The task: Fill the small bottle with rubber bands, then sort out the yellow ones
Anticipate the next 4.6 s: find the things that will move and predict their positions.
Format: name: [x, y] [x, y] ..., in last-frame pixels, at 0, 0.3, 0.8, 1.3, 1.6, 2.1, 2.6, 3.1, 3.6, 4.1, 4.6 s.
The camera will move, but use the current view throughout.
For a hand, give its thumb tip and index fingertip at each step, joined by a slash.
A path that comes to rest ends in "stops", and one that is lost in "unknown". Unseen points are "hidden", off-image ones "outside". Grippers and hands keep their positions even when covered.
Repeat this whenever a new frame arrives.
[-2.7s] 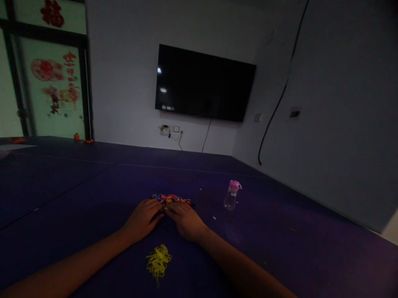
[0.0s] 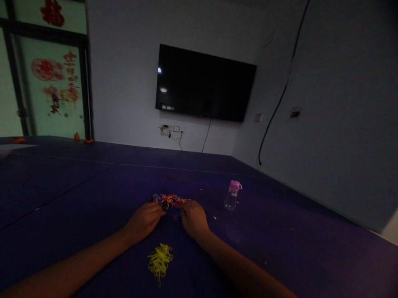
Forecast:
left hand: [160, 214]/[166, 217] [167, 222]/[171, 222] [170, 227]/[163, 236] [160, 216]/[166, 214] [161, 215]/[165, 214] [159, 213]/[160, 216] [159, 216]/[167, 212] [157, 215]/[166, 210] [156, 212]/[161, 208] [158, 217]/[165, 212] [159, 217]/[166, 211]
right hand: [184, 211]/[179, 211] [184, 212]/[178, 213] [184, 209]/[177, 208] [172, 231]/[162, 228] [171, 238]/[164, 241] [172, 225]/[163, 227] [181, 212]/[174, 212] [182, 212]/[174, 211] [181, 209]/[172, 206] [181, 209]/[172, 208] [181, 211]/[173, 211]

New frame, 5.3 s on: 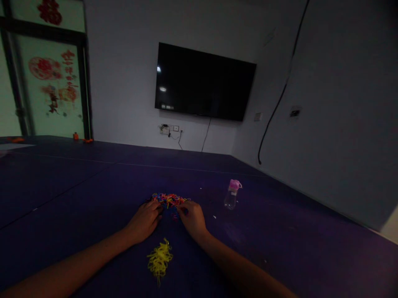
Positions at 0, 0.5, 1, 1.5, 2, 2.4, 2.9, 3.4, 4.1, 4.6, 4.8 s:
yellow rubber band: hidden hidden hidden hidden [174, 210] [174, 208] [160, 245] [163, 243] [167, 240] stops
left hand: [158, 217]/[165, 212] [159, 217]/[166, 210] [159, 216]/[170, 207] [160, 220]/[175, 211] [162, 223]/[177, 214] [161, 221]/[174, 213] [157, 213]/[159, 204] [166, 222]/[172, 212] [165, 220]/[170, 209] stops
right hand: [179, 209]/[175, 212] [178, 210]/[175, 213] [178, 210]/[172, 209] [174, 211]/[170, 210] [176, 212]/[172, 216] [178, 212]/[175, 214] [163, 252]/[162, 255] [166, 230]/[164, 235] [177, 211]/[174, 218] [174, 216]/[171, 217] [174, 216]/[172, 218]

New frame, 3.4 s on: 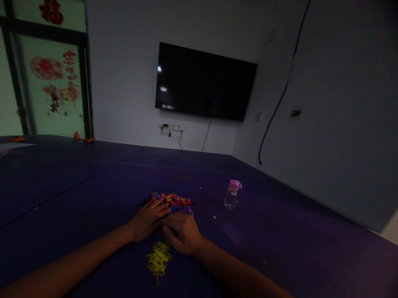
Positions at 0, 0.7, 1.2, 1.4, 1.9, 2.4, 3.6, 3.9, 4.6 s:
yellow rubber band: hidden hidden hidden hidden [167, 208] [166, 229] hidden hidden hidden
left hand: [165, 221]/[172, 211] [165, 220]/[170, 208] [164, 220]/[169, 210] [163, 220]/[169, 209] [160, 216]/[168, 216] [159, 208]/[161, 212] [159, 215]/[164, 207] [161, 213]/[168, 206] [160, 224]/[168, 227]
right hand: [165, 229]/[164, 235] [177, 211]/[174, 217] [174, 216]/[171, 217] [174, 215]/[171, 218] [172, 217]/[165, 212] [168, 234]/[166, 239] [173, 218]/[171, 222] [174, 216]/[169, 218] [171, 223]/[166, 224]

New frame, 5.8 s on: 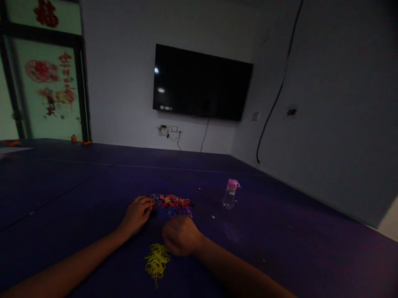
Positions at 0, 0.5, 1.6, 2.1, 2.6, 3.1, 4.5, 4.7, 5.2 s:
left hand: [151, 207]/[157, 207] [148, 203]/[155, 200] [151, 201]/[151, 204] [151, 199]/[150, 204] [150, 201]/[151, 203] [160, 223]/[164, 226] [162, 220]/[169, 213] [161, 220]/[167, 216] [166, 226]/[166, 220]
right hand: [164, 240]/[165, 241] [164, 238]/[163, 239] [163, 238]/[163, 240] [163, 239]/[164, 240] [164, 235]/[162, 235] [165, 224]/[161, 218] [180, 211]/[173, 208] [177, 216]/[169, 214] [175, 221]/[169, 220]

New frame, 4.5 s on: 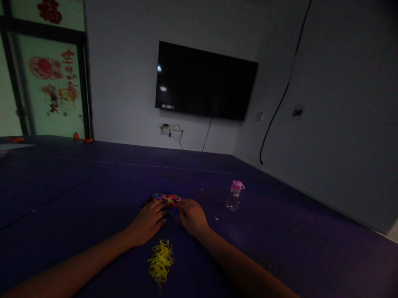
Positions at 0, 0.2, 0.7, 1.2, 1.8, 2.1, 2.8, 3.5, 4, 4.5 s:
left hand: [163, 220]/[170, 213] [162, 220]/[169, 216] [168, 227]/[167, 220] [170, 250]/[171, 222] [162, 215]/[165, 215] [160, 212]/[166, 211] [161, 214]/[164, 216] [155, 218]/[158, 218] [159, 217]/[164, 215] [163, 222]/[170, 212]
right hand: [181, 211]/[174, 208] [179, 216]/[170, 214] [177, 221]/[171, 220] [178, 222]/[171, 222] [170, 238]/[161, 235] [180, 208]/[173, 205] [170, 211]/[166, 204] [171, 209]/[165, 208] [176, 208]/[169, 216] [178, 214]/[171, 212]

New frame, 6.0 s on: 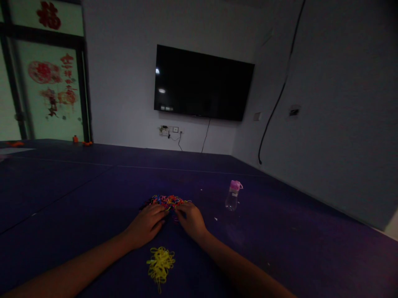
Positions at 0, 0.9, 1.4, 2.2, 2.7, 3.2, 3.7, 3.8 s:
yellow rubber band: hidden [168, 209] [167, 208] [159, 243] hidden hidden hidden hidden
left hand: [161, 222]/[171, 215] [164, 221]/[167, 219] [160, 215]/[162, 218] [161, 228]/[156, 236] [159, 229]/[155, 237] [162, 217]/[168, 217] stops
right hand: [177, 211]/[172, 214] [171, 217]/[163, 213] [171, 219]/[162, 209] [160, 245]/[164, 253] [166, 237]/[161, 238] [190, 205]/[183, 201] [189, 205]/[182, 208] [189, 206]/[182, 210]

